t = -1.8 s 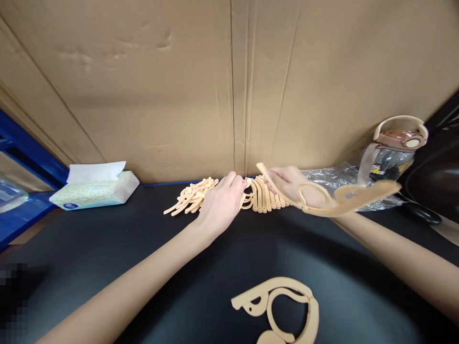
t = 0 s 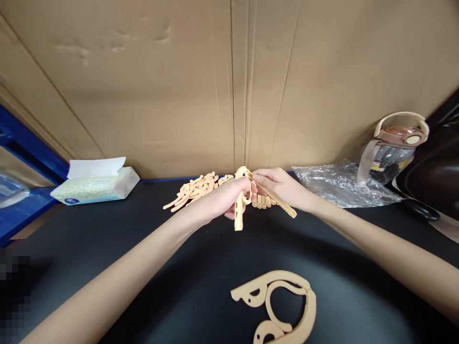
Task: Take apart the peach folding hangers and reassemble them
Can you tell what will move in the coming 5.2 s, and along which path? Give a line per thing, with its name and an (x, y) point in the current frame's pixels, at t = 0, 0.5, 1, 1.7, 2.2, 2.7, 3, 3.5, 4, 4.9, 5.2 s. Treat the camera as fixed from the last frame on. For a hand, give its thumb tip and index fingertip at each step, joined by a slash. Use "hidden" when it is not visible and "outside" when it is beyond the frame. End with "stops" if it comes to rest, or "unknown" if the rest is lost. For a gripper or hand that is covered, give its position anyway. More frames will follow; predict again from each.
peach folding hanger: (245, 189) (228, 198) (236, 184) (250, 162) (287, 192) (265, 159) (244, 171) (272, 181) (273, 174) hidden hidden
left hand: (252, 192)/(252, 200) (239, 189)/(238, 201) unknown
right hand: (253, 175)/(255, 190) (259, 172)/(258, 175) (249, 165)/(255, 179) (258, 160)/(254, 160) (262, 163)/(261, 176) (283, 140)/(286, 140) (263, 167)/(262, 168) (262, 163)/(261, 178) (266, 172)/(265, 173) (268, 195)/(263, 197) (269, 195)/(261, 197)

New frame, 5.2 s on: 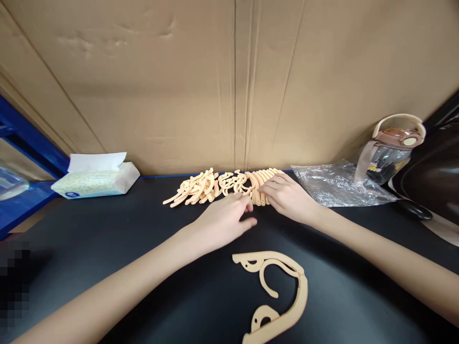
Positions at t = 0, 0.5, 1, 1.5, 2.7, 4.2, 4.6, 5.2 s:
peach folding hanger: (278, 291) (278, 291) (278, 291) (276, 286) (329, 204) (237, 190) (240, 192) (250, 168)
left hand: (254, 223)/(250, 216) (259, 202)/(257, 199) (258, 201)/(257, 196) (246, 267)/(247, 253) (232, 168)/(229, 181) (246, 205)/(247, 193) (250, 171)/(238, 182) (246, 167)/(239, 184)
right hand: (268, 193)/(260, 194) (294, 188)/(287, 188) (290, 194)/(286, 181) (266, 262)/(263, 253) (272, 163)/(267, 174) (263, 159)/(263, 173) (256, 162)/(261, 179) (264, 160)/(262, 162)

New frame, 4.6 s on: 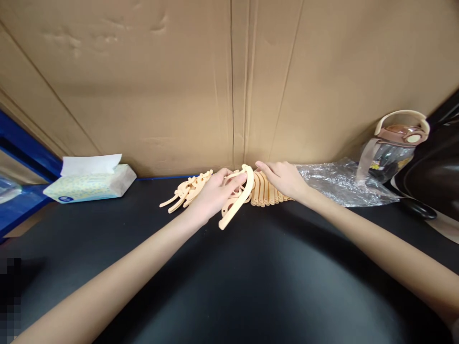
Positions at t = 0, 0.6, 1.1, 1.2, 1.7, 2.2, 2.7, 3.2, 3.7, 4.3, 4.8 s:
peach folding hanger: (239, 194) (249, 169) (276, 187) (286, 186) (260, 157) (244, 167) (260, 177) (278, 169) hidden hidden hidden
left hand: (249, 172)/(237, 184) (245, 169)/(237, 187) (245, 176)/(241, 192) (246, 174)/(245, 190) (245, 169)/(251, 188) (248, 179)/(243, 192) (245, 179)/(244, 192) (205, 173)/(199, 172) (275, 206)/(272, 199) (251, 237)/(256, 222) (235, 267)/(238, 232)
right hand: (255, 162)/(261, 180) (264, 160)/(261, 162) (260, 170)/(269, 181) (264, 161)/(268, 174) (284, 142)/(287, 139) (267, 169)/(260, 166) (260, 170)/(259, 181) (283, 171)/(280, 172) (284, 192)/(275, 191) (277, 224)/(263, 209) (254, 263)/(246, 227)

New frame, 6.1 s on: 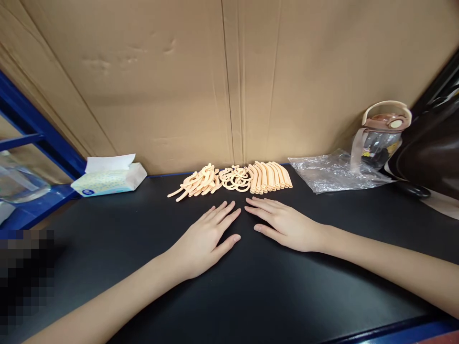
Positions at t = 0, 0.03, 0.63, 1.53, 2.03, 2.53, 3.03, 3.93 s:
right hand: (254, 228)/(245, 209) (254, 228)/(245, 209) (254, 227)/(243, 209) (254, 228)/(244, 216) (268, 166)/(270, 164) (255, 164)/(268, 155) (260, 170)/(265, 159) (258, 170)/(255, 162)

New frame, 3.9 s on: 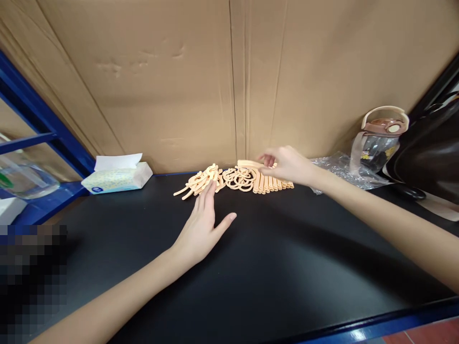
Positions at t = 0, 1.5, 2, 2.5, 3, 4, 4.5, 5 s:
pair of curved peach hanger arms: (252, 164) (254, 227) (254, 227) (258, 230) (259, 232) (261, 236) stops
peach hanger hook: hidden hidden hidden hidden hidden (237, 165) (252, 206) (243, 213)
left hand: (234, 214)/(218, 183) (233, 235)/(240, 232) (243, 233)/(241, 227) (241, 237)/(243, 229) (240, 238)/(245, 232) (240, 241)/(253, 232) (238, 244)/(251, 236) (236, 225)/(249, 219)
right hand: (262, 171)/(259, 163) (257, 228)/(249, 226) (254, 233)/(249, 224) (258, 192)/(257, 194) (244, 177)/(246, 179) (245, 172)/(246, 175) (259, 213)/(263, 215) (247, 224)/(253, 223)

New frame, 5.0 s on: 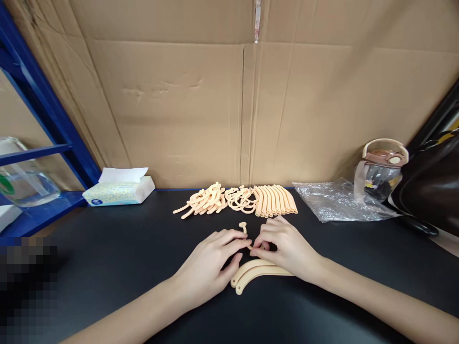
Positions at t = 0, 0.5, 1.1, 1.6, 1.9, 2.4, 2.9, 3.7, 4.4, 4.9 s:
peach hanger hook: (246, 239) (246, 244) (240, 247) stops
peach hanger end clip: hidden hidden hidden hidden hidden hidden hidden (202, 203) (257, 230) (265, 232)
left hand: (239, 253)/(253, 246) (240, 254)/(252, 252) (235, 247)/(240, 248) (232, 241)/(238, 231) (209, 210)/(208, 204) (208, 210)/(213, 205) (203, 208)/(207, 202) (205, 206)/(209, 209) (230, 236)/(239, 235) (197, 202)/(201, 195)
right hand: (250, 252)/(256, 251) (256, 236)/(264, 247) (266, 236)/(262, 237) (266, 237)/(261, 236) (267, 237)/(261, 235) (266, 237)/(261, 234) (266, 236)/(261, 234) (266, 237)/(261, 234) (273, 228)/(267, 233) (279, 222)/(284, 233)

